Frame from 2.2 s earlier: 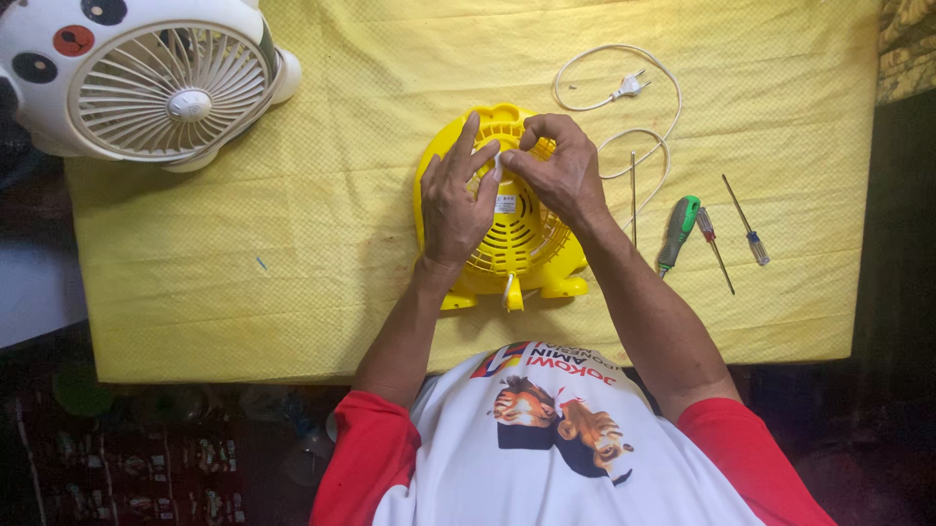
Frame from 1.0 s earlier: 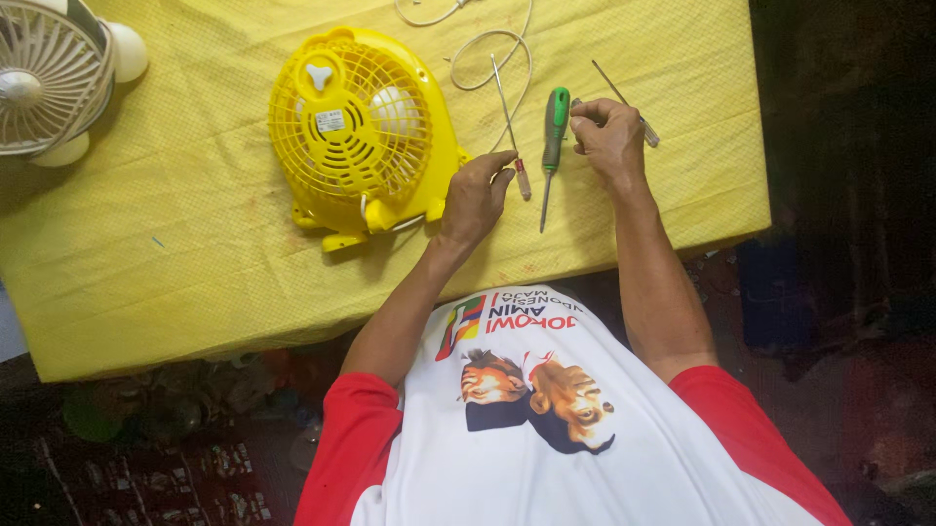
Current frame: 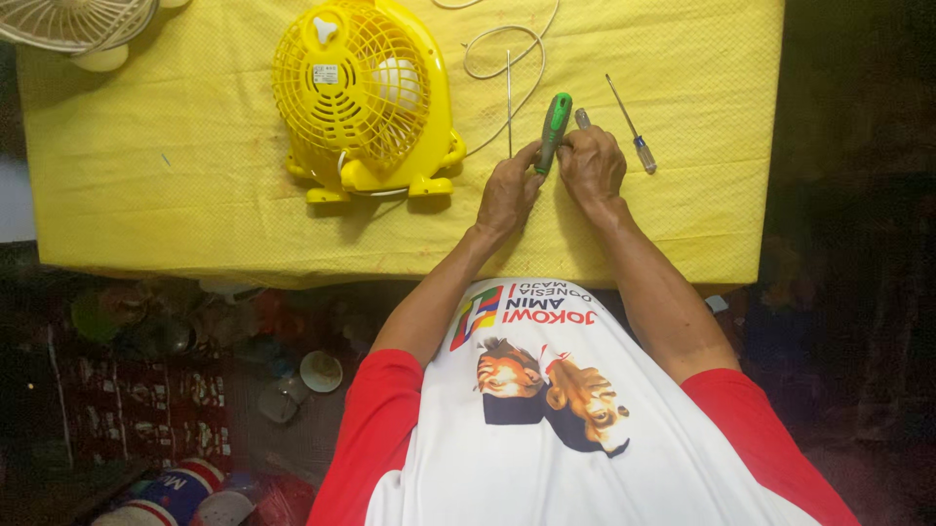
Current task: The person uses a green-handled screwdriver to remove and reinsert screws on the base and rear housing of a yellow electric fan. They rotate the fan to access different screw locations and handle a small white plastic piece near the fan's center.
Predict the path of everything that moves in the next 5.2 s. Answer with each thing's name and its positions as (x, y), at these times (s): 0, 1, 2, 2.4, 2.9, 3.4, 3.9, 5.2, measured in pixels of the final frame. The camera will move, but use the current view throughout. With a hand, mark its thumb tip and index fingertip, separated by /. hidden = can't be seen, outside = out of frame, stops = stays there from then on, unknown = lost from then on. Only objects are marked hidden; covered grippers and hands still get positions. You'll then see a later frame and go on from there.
yellow electric fan: (366, 95) (366, 95) (371, 107) (371, 108) (369, 107) (370, 114) stops
green-handled screwdriver: (550, 143) (550, 143) (550, 143) (550, 143) (550, 143) (550, 143) (557, 167) (508, 130)
small metal screw: (540, 147) (479, 141) (473, 148) (470, 150) hidden hidden hidden hidden
left hand: (542, 181)/(539, 141) (478, 175)/(473, 145) (453, 190)/(440, 142) (456, 186)/(436, 138) (455, 186)/(435, 139) (455, 184)/(445, 137) stops
right hand: (563, 148)/(568, 147) (482, 145)/(485, 141) (478, 150)/(483, 135) (476, 152)/(479, 137) (472, 151)/(473, 121) (517, 133)/(519, 119) (559, 145)/(592, 119) (490, 134)/(513, 102)

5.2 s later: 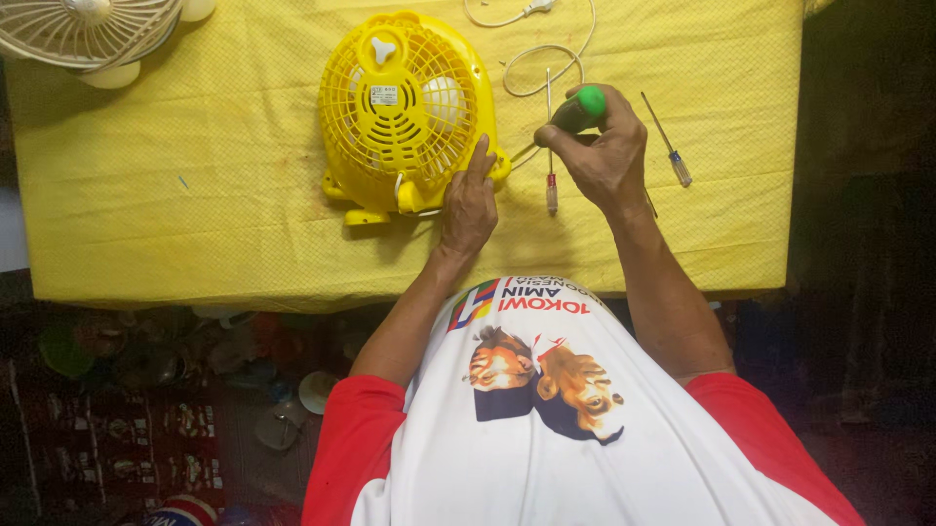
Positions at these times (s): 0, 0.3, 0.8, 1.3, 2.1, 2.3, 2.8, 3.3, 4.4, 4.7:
green-handled screwdriver: (566, 123) (569, 121) (560, 128) (548, 132) (535, 144) (535, 140) (536, 138) (524, 138) stops
right hand: (542, 130)/(564, 98) (551, 123)/(573, 96) (538, 139)/(564, 97) (526, 143)/(549, 102) (520, 153)/(534, 111) (519, 152)/(536, 110) (522, 151)/(537, 105) (512, 160)/(530, 82) (521, 143)/(529, 90) (523, 148)/(526, 89)

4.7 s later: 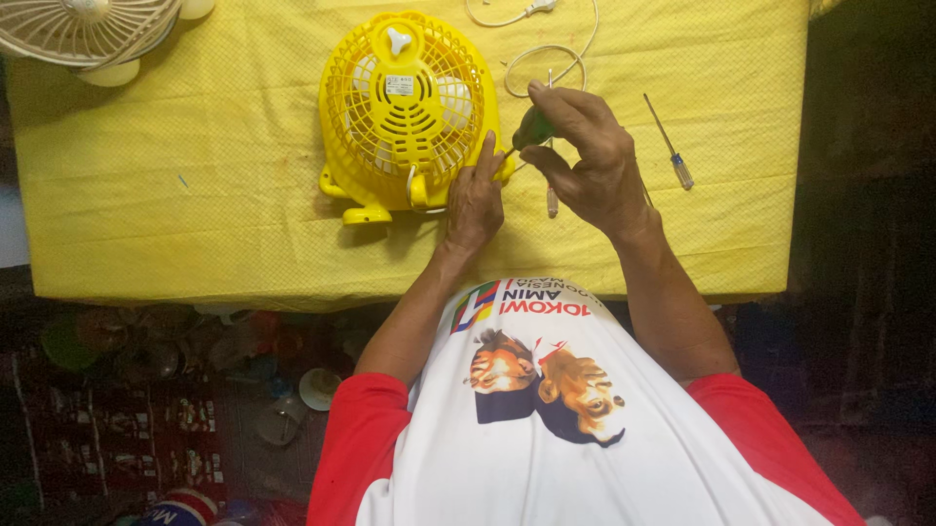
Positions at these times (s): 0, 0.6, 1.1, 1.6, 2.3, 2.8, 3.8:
left hand: (497, 184)/(487, 133) (499, 185)/(489, 134) (522, 150)/(509, 116) (524, 152)/(515, 111) (527, 150)/(516, 107) (530, 153)/(519, 106) (523, 145)/(520, 111)
right hand: (530, 145)/(533, 84) (531, 144)/(527, 81) (497, 142)/(525, 89) (527, 139)/(526, 93) (537, 138)/(519, 100) (542, 136)/(534, 91) (544, 143)/(538, 103)

